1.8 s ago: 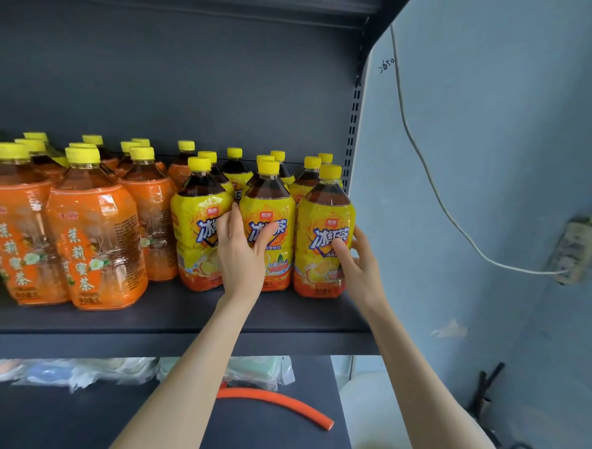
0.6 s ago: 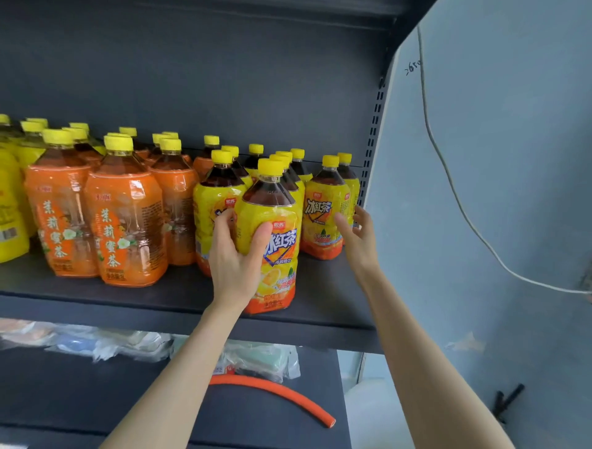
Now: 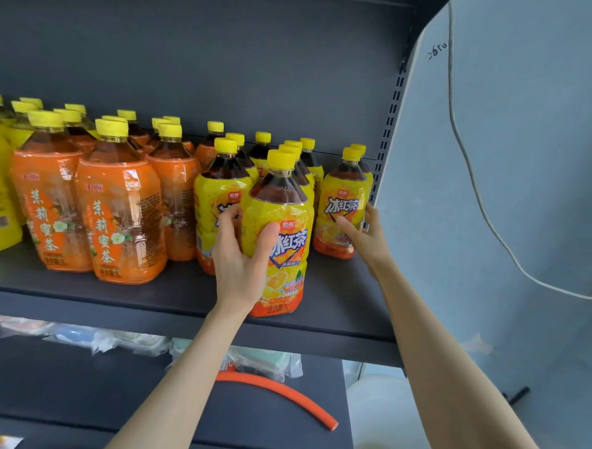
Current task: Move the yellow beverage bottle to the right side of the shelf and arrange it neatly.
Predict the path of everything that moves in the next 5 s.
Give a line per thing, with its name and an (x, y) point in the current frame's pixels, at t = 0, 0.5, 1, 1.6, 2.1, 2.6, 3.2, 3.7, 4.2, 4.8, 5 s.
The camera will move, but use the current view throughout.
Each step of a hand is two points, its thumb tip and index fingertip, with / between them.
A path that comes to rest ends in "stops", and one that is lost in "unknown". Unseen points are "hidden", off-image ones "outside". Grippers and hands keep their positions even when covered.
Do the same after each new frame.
yellow iced tea bottle: (278, 239) (275, 235) (275, 234) (273, 231) (275, 227) (281, 231) (353, 232) (346, 222) (345, 219) (348, 221) (332, 206)
yellow iced tea bottle: (342, 206) (343, 206) (348, 207) (348, 207) (347, 206) (335, 180) stops
yellow iced tea bottle: (302, 183) (302, 183) (302, 183) (302, 183) (302, 183) (302, 183) (285, 214) stops
left hand: (272, 220)/(251, 201) (270, 218)/(254, 200) (269, 216)/(255, 199) (269, 217)/(255, 198) (270, 215)/(256, 196) (274, 220)/(260, 199) (293, 216)/(263, 187) (299, 221)/(270, 187) (298, 222)/(270, 186) (288, 213)/(259, 175) (283, 209)/(262, 165)
right hand: (337, 219)/(358, 205) (338, 211)/(353, 199) (347, 214)/(355, 200) (340, 204)/(355, 192) (343, 199)/(347, 193) (359, 199)/(375, 195) (349, 244)/(375, 212) (342, 233)/(368, 205) (343, 233)/(368, 203) (344, 233)/(370, 218) (304, 237)/(318, 218)

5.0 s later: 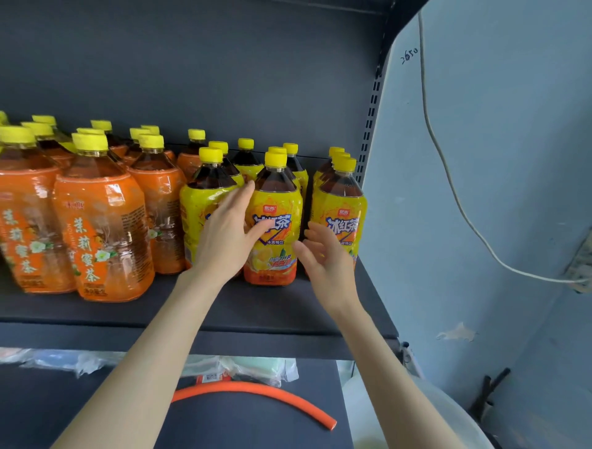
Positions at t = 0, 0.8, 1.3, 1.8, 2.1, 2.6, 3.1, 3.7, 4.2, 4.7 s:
yellow iced tea bottle: (274, 223) (271, 220) (314, 244) (342, 245) (342, 245) (343, 245) (341, 245) (283, 234) (283, 221) (283, 219)
yellow iced tea bottle: (290, 175) (290, 175) (290, 175) (282, 202) (288, 202) (287, 202) (286, 203) (277, 175) stops
left hand: (271, 216)/(247, 173) (252, 231)/(247, 216) (266, 230)/(270, 218) (281, 208)/(255, 201) (288, 206)/(262, 200) (285, 200)/(266, 197) (286, 199)/(258, 198) (276, 215)/(267, 205) (288, 211)/(270, 194) (297, 220)/(270, 199)
right hand: (294, 242)/(306, 222) (270, 252)/(297, 224) (311, 251)/(325, 243) (341, 250)/(352, 239) (344, 253)/(353, 241) (345, 255)/(354, 243) (343, 255)/(356, 240) (304, 239)/(310, 230) (328, 228)/(342, 214) (329, 229)/(344, 214)

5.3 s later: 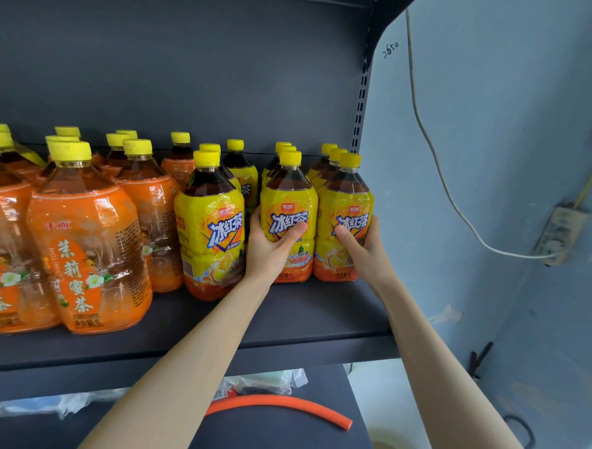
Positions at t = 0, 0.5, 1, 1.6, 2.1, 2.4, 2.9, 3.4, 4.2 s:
yellow iced tea bottle: (289, 220) (275, 213) stops
yellow iced tea bottle: (210, 230) (210, 230) (213, 227) (276, 248) (305, 244) (306, 244) (306, 243) (308, 243) (246, 242)
yellow iced tea bottle: (228, 176) (228, 176) (228, 176) (228, 176) (223, 202) (230, 203) (237, 203) (236, 203) (218, 174)
left hand: (305, 222)/(271, 204) (252, 251)/(235, 239) (222, 239)/(183, 222) (222, 240)/(217, 223) (236, 219)/(197, 212) (235, 206)/(199, 197) (237, 208)/(209, 194) (234, 208)/(208, 194) (207, 214)/(221, 205)
right hand: (337, 228)/(352, 209) (338, 236)/(350, 220) (238, 244)/(249, 225) (283, 246)/(293, 223) (318, 235)/(317, 220) (318, 236)/(319, 219) (315, 236)/(319, 221) (318, 238)/(319, 223) (246, 241)/(271, 226)

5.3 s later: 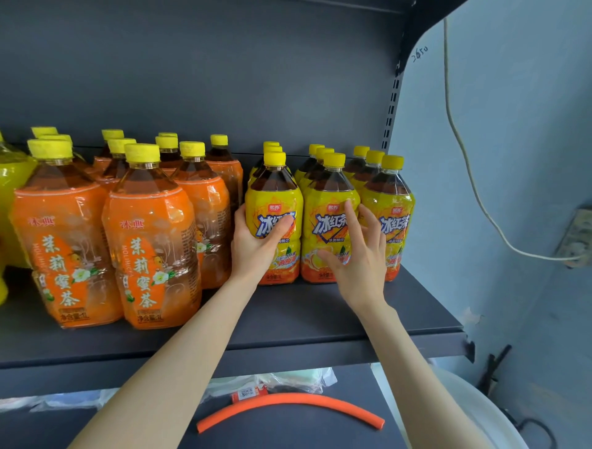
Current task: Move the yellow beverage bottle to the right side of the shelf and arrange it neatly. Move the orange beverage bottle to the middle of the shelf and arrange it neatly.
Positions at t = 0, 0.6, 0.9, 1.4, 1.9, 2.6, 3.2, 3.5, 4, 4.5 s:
orange jasmine tea bottle: (153, 244) (153, 244) (153, 244) (153, 244) (152, 244) (172, 241) (155, 247) (127, 245) (99, 242) (102, 242)
orange jasmine tea bottle: (65, 242) (65, 242) (65, 242) (65, 242) (71, 239) (30, 232) (10, 237) stops
orange jasmine tea bottle: (207, 218) (207, 218) (207, 218) (207, 218) (207, 218) (207, 218) (207, 218) (207, 218) (194, 219) (192, 210)
left hand: (289, 217)/(257, 202) (288, 216)/(254, 201) (283, 222)/(245, 203) (143, 278)/(141, 268) (90, 250)/(43, 213) (60, 254)/(14, 226) (148, 245)/(136, 225) (125, 248)/(106, 227) (84, 245)/(81, 228) (93, 248)/(81, 229)
right hand: (319, 247)/(346, 201) (320, 246)/(346, 200) (325, 245)/(341, 211) (211, 254)/(215, 246) (118, 255)/(183, 235) (144, 254)/(207, 227) (181, 239)/(183, 230) (185, 215)/(229, 195) (189, 227)/(235, 209) (198, 220)/(239, 203)

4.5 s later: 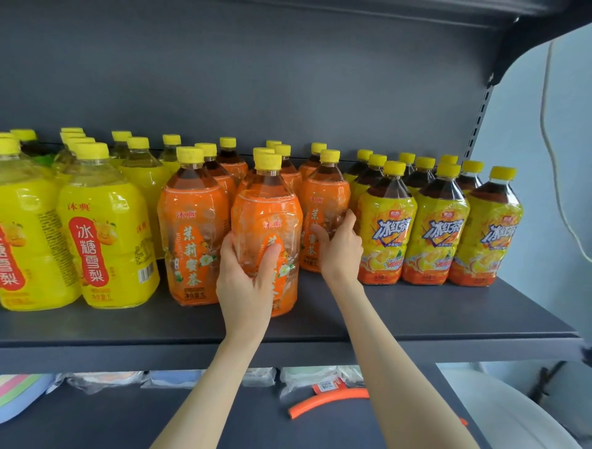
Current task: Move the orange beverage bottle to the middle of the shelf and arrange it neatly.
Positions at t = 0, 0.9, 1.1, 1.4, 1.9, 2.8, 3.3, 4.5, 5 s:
orange jasmine tea bottle: (266, 239) (268, 238) (268, 239) (288, 241) (326, 229) (323, 221) stops
orange jasmine tea bottle: (325, 213) (319, 205) (319, 206) (307, 174) stops
orange jasmine tea bottle: (253, 176) (253, 176) (253, 176) (253, 176) (253, 176) (266, 214) (270, 216) stops
left hand: (275, 244)/(236, 227) (275, 244)/(235, 225) (276, 244)/(236, 225) (277, 243)/(258, 230) (293, 246)/(287, 234) (279, 248)/(247, 218) (273, 218)/(243, 218) (283, 213)/(249, 208) (282, 213)/(250, 207)
right hand: (318, 221)/(350, 207) (317, 214)/(340, 204) (318, 215)/(342, 206) (316, 251)/(319, 224) (324, 255)/(348, 231) (317, 249)/(351, 217) stops

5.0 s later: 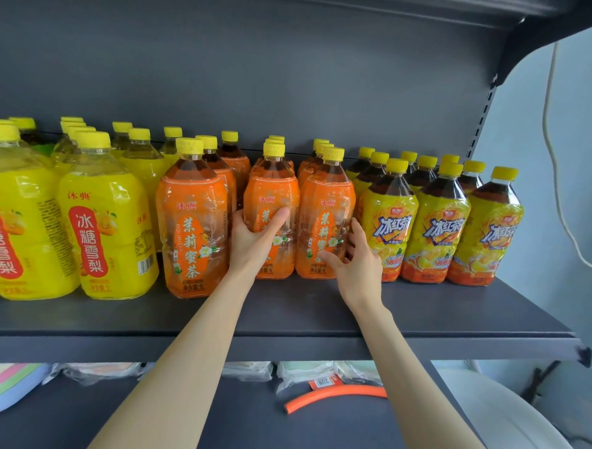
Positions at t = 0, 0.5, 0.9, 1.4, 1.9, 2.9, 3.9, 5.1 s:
orange jasmine tea bottle: (192, 224) (192, 224) (192, 224) (192, 224) (192, 224) (252, 233) (267, 234) (211, 218)
orange jasmine tea bottle: (271, 214) (271, 215) (273, 213) (273, 214) (262, 197) stops
orange jasmine tea bottle: (222, 173) (222, 173) (222, 173) (222, 173) (222, 173) (208, 201) (225, 195) (193, 165)
left hand: (284, 208)/(251, 202) (286, 214)/(253, 203) (285, 212)/(252, 197) (289, 215)/(247, 203) (191, 248)/(160, 232) (213, 207)/(177, 197) (226, 200)/(202, 193) (214, 209)/(194, 196)
right hand: (320, 249)/(354, 215) (320, 248)/(356, 213) (320, 247)/(357, 212) (324, 247)/(358, 213) (254, 242)/(255, 234) (254, 236)/(271, 233) (274, 242)/(287, 230) (261, 234)/(282, 190)

